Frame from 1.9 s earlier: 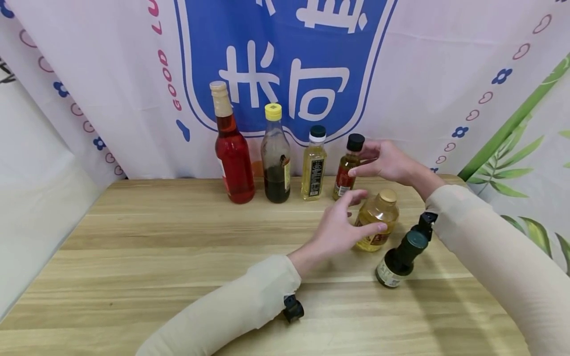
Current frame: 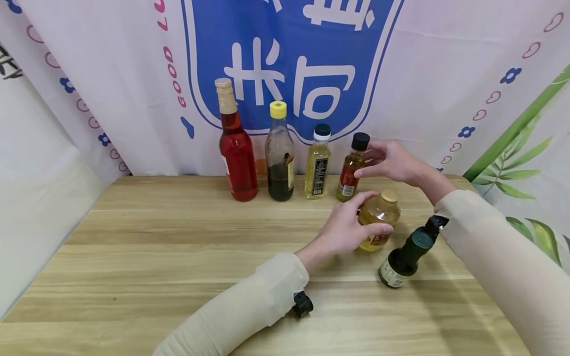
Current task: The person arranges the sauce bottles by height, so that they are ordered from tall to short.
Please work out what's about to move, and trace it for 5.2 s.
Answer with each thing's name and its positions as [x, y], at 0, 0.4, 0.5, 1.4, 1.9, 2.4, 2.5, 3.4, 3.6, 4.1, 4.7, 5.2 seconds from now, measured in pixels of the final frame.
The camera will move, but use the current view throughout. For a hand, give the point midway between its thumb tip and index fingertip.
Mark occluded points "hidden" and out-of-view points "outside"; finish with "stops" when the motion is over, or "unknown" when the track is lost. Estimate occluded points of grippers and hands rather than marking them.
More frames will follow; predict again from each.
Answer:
squat yellow oil bottle with gold cap: [379, 222] [378, 221] [379, 221] [379, 220] [378, 221] [378, 220] [379, 220] [378, 222] [378, 222] [381, 214] [391, 193] [395, 183]
left hand: [377, 208] [377, 208] [377, 208] [377, 208] [377, 209] [377, 208] [377, 208] [373, 216] [374, 215] [378, 206] [387, 185] [390, 178]
right hand: [346, 161] [378, 156] [390, 159] [414, 252] [398, 258] stops

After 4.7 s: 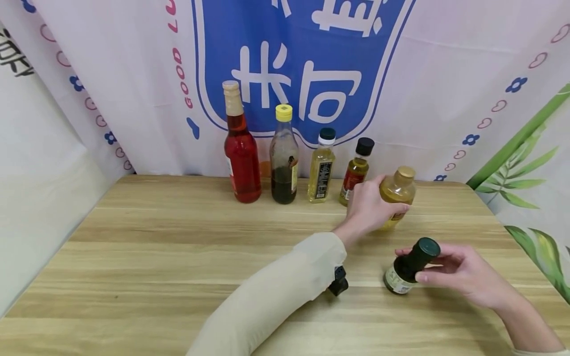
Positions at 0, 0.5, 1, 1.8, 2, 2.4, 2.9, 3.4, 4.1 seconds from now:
squat yellow oil bottle with gold cap: [395, 198] [398, 188] [400, 182] [393, 177] stops
small dark green sauce bottle: [409, 267] [409, 267] [410, 267] [409, 268] [409, 268] [410, 268] [409, 268] [410, 268] [417, 257]
left hand: [391, 190] [393, 183] [394, 177] [385, 171] stops
right hand: [402, 264] [402, 264] [402, 265] [403, 265] [403, 265] [403, 266] [402, 264] [402, 265] [410, 252]

